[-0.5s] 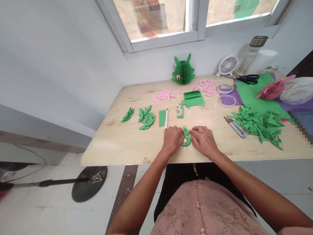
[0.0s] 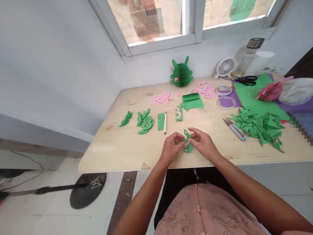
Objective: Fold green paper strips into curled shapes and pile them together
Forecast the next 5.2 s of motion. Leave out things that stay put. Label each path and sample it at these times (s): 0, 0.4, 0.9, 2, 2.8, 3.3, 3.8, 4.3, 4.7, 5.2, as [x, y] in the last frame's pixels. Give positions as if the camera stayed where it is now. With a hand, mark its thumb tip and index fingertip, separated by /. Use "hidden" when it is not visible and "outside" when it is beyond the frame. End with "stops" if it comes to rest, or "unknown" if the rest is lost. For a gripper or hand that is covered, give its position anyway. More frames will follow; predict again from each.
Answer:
right hand: [190, 139]/[187, 129] [189, 136]/[186, 130] [189, 137]/[187, 140] [191, 138]/[189, 137] [189, 140]/[187, 140] [188, 139]/[187, 141] [188, 139]/[187, 141] [188, 138]/[187, 140] [190, 139]/[188, 140] [190, 138]/[189, 140]

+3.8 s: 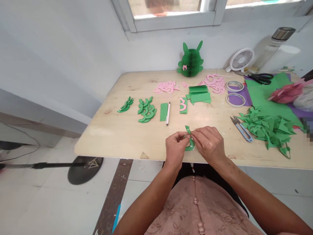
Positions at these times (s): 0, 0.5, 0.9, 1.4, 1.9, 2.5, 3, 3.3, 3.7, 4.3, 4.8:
green curved paper cutout: [190, 138] [189, 138] [190, 138] [190, 138] [191, 137] [192, 137] [189, 135] [191, 132] [193, 130] [190, 128] [188, 130]
left hand: [192, 136]/[191, 136] [193, 135]/[192, 136] [192, 136]/[190, 135] [191, 136]/[190, 136] [192, 134]/[190, 135] [193, 136]/[192, 135] [190, 132]/[187, 132] [194, 135]/[190, 130] [199, 139]/[196, 140] [194, 137]/[194, 137] [194, 139]/[194, 143]
right hand: [193, 135]/[191, 136] [194, 134]/[191, 136] [195, 134]/[193, 135] [196, 133]/[194, 136] [196, 137]/[196, 136] [197, 133]/[196, 136] [201, 137]/[198, 136] [196, 137]/[195, 141] [198, 135]/[197, 139] [197, 139]/[195, 138] [197, 138]/[195, 140]

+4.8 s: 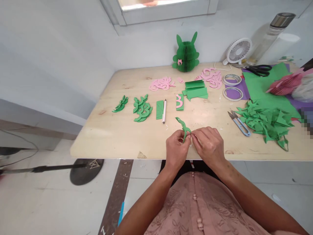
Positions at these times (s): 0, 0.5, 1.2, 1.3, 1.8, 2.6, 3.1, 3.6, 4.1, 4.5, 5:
green curved paper cutout: [184, 128] [184, 129] [186, 127] [186, 127] [186, 127] [187, 127] [185, 128] [187, 131] [188, 129] [189, 132] [191, 134]
left hand: [191, 136]/[191, 140] [190, 136]/[189, 142] [189, 136]/[190, 138] [188, 136]/[190, 138] [188, 136]/[190, 139] [188, 137]/[189, 137] [190, 136]/[188, 136] [193, 139]/[191, 141] [186, 141]/[189, 141] [184, 142]/[187, 140] [184, 146]/[189, 141]
right hand: [193, 135]/[192, 137] [193, 135]/[191, 137] [193, 134]/[192, 136] [193, 134]/[192, 136] [194, 134]/[191, 136] [193, 134]/[191, 136] [208, 128]/[206, 130] [195, 130]/[192, 136] [217, 123]/[214, 126] [211, 124]/[206, 128] [190, 132]/[189, 126]

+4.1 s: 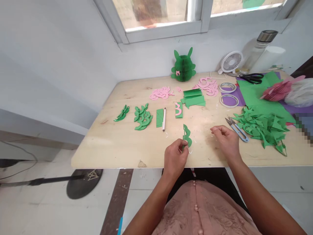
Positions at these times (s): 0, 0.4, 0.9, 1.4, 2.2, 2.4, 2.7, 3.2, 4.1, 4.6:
green curved paper cutout: [187, 136] [188, 139] [190, 141] [190, 141] [190, 144] [189, 144] [187, 144] [184, 146] [187, 145] [188, 148]
left hand: [185, 148]/[188, 148] [183, 149]/[187, 147] [184, 153]/[189, 148] [192, 147]/[190, 151] [189, 145]/[190, 151] [187, 146]/[190, 148] [188, 146]/[190, 145] [188, 142]/[192, 142] [189, 142]/[191, 143] [191, 142]/[191, 145]
right hand: [215, 129]/[212, 132] [209, 131]/[204, 134] [188, 139]/[188, 133] [191, 136]/[189, 135] [195, 132]/[189, 135] [193, 133]/[188, 137] [192, 135]/[188, 138] [190, 135]/[184, 137] [189, 137]/[188, 138] [190, 137]/[188, 137]

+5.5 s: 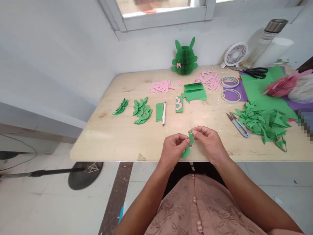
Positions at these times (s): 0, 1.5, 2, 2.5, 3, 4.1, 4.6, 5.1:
green curved paper cutout: [189, 144] [191, 138] [190, 138] [188, 136] [187, 133] stops
left hand: [192, 139]/[192, 143] [188, 142]/[187, 144] [186, 143]/[186, 144] [189, 141]/[187, 143] [185, 138]/[185, 138] [183, 137]/[185, 137] stops
right hand: [192, 131]/[192, 133] [192, 134]/[193, 139] [190, 134]/[194, 140] [188, 135]/[192, 142] [189, 135]/[190, 141] [189, 136]/[189, 144] [189, 135]/[190, 144] [189, 135]/[189, 141]

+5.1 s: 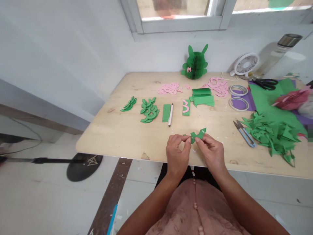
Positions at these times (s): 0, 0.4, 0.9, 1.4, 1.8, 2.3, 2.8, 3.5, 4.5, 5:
green curved paper cutout: [195, 136] [194, 137] [193, 139] [193, 140] [194, 140] [193, 135] [194, 135] [193, 134] [193, 142] [192, 144]
left hand: [189, 140]/[192, 140] [188, 138]/[190, 136] [191, 140]/[190, 142] [192, 141]/[191, 142] [192, 142]/[191, 143] [188, 140]/[190, 141] [189, 141]/[191, 143] [189, 141]/[192, 142] [190, 152]/[194, 153] [190, 154]/[192, 157]
right hand: [196, 139]/[195, 145] [196, 139]/[195, 145] [194, 139]/[193, 144] [194, 138]/[195, 145] [194, 139]/[195, 145] [196, 143]/[193, 144] [195, 143]/[193, 144] [194, 141]/[192, 143] [196, 150]/[191, 151] [196, 153]/[192, 154]

